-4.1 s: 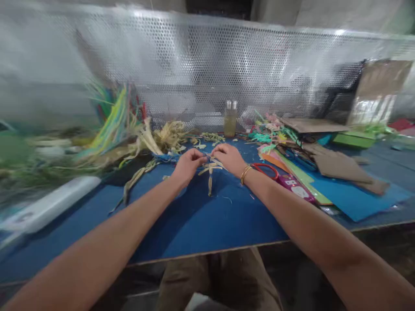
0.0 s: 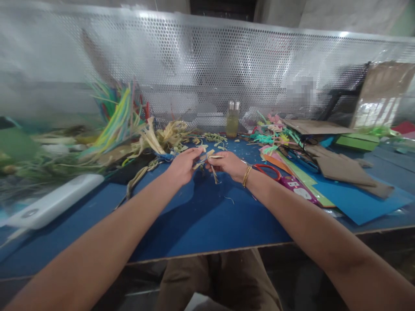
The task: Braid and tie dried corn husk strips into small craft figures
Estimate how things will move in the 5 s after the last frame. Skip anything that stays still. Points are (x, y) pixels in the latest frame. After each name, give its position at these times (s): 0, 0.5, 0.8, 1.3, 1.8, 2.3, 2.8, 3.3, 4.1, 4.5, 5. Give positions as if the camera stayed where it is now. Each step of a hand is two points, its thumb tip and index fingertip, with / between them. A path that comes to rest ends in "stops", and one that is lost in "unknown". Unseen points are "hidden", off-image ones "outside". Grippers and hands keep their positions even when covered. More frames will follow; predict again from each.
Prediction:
scissors with red and yellow handles: (263, 171) (263, 171) (263, 171) (263, 171) (263, 171) (263, 171) (263, 171) (250, 169) (238, 175) stops
left hand: (205, 149)/(203, 152) (208, 156)/(206, 157) (204, 152)/(204, 156) (205, 157)/(205, 160) (206, 156)/(203, 161) (206, 158)/(203, 159) (208, 161)/(206, 162) (208, 162)/(206, 163) (209, 158)/(204, 163) (211, 160)/(206, 163) (213, 161)/(207, 164)
right hand: (206, 161)/(207, 163) (208, 162)/(206, 162) (209, 162)/(207, 163) (209, 165)/(207, 165) (210, 162)/(208, 163) (208, 162)/(206, 163) (241, 167)/(243, 165) (257, 171)/(257, 162) (233, 175)/(231, 183) (231, 174)/(227, 179) (233, 174)/(227, 178)

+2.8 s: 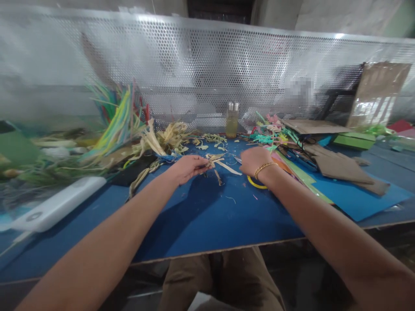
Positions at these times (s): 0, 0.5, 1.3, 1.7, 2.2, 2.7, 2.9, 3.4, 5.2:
scissors with red and yellow handles: (254, 175) (251, 169) (241, 177) (240, 176) (241, 176) (241, 174) (239, 176) (238, 176) (264, 176)
left hand: (209, 162)/(208, 163) (210, 162)/(208, 164) (210, 159)/(205, 164) (212, 161)/(208, 164) (214, 162)/(208, 165) (214, 157)/(209, 163) (217, 162)/(214, 167) (217, 163)/(218, 168) unknown
right hand: (241, 168)/(243, 165) (257, 171)/(257, 162) (234, 175)/(232, 183) (233, 174)/(229, 179) (234, 174)/(228, 178) (236, 169)/(228, 176) (234, 170)/(228, 177) (230, 174)/(227, 179) (217, 157)/(217, 155)

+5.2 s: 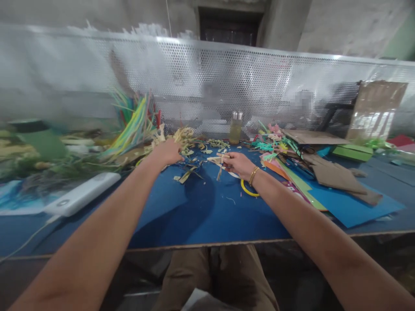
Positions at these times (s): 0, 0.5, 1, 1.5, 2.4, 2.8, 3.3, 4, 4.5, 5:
corn husk craft figure: (220, 162) (212, 163) stops
right hand: (220, 161)/(220, 159) (213, 160)/(217, 158) (216, 165)/(217, 165) (217, 164)/(219, 166) (216, 161)/(218, 161) (210, 170)/(212, 170) (211, 166)/(215, 167) (215, 162)/(216, 164) (215, 163)/(218, 166) (210, 169)/(214, 170)

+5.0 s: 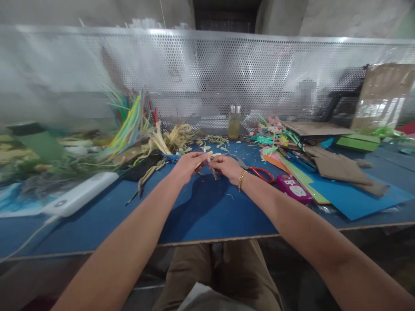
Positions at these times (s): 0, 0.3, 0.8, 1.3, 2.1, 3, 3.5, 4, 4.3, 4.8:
scissors with red and yellow handles: (257, 173) (257, 173) (257, 173) (257, 173) (257, 173) (247, 173) (258, 159) (249, 163) (246, 165) (246, 166)
right hand: (207, 165)/(211, 165) (210, 161)/(213, 162) (208, 162)/(214, 164) (209, 163)/(213, 164) (212, 156)/(215, 158) (257, 181)/(257, 172) (255, 171)/(250, 162) (245, 167)/(246, 166) (241, 169)/(242, 169) (241, 170)/(242, 171)

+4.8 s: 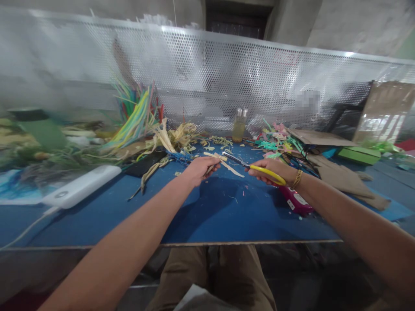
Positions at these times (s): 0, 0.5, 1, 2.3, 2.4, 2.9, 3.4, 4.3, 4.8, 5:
corn husk craft figure: (219, 160) (219, 160) (217, 156) (217, 152) (217, 152) (217, 152) (216, 152) (223, 160) (219, 153) (216, 151)
scissors with red and yellow handles: (257, 171) (256, 172) (261, 167) (238, 180) (238, 180) (238, 181) (245, 182) (274, 161) (264, 174) (243, 193)
left hand: (222, 160)/(221, 163) (222, 161)/(221, 163) (219, 155)/(217, 155) (222, 154)/(219, 153) (222, 154)/(219, 154) (221, 154)/(219, 154) (219, 153)/(218, 154) (223, 161)/(221, 162) (220, 155)/(219, 154) (217, 155)/(217, 152)
right hand: (248, 174)/(248, 175) (247, 176)/(249, 176) (251, 160)/(251, 167) (232, 165)/(231, 178) (232, 165)/(231, 178) (232, 167)/(231, 178) (241, 168)/(235, 177) (264, 164)/(264, 154) (257, 161)/(245, 174) (233, 179)/(227, 192)

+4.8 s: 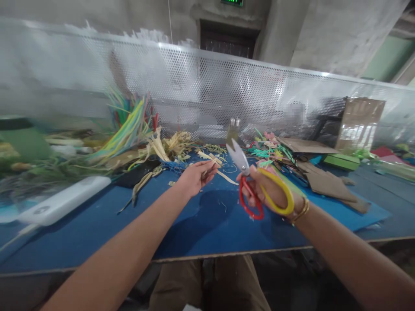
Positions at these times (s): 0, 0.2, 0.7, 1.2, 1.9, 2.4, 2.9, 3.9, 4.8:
scissors with red and yellow handles: (255, 183) (236, 202) (238, 196) (234, 191) (233, 190) (236, 193) (244, 179) (257, 186) (257, 186)
right hand: (249, 170)/(239, 183) (227, 189)/(221, 201) (224, 186)/(224, 197) (219, 184)/(223, 197) (218, 185)/(225, 196) (222, 192)/(228, 196) (242, 181)/(248, 175) (217, 169)/(215, 168) (220, 167)/(220, 167)

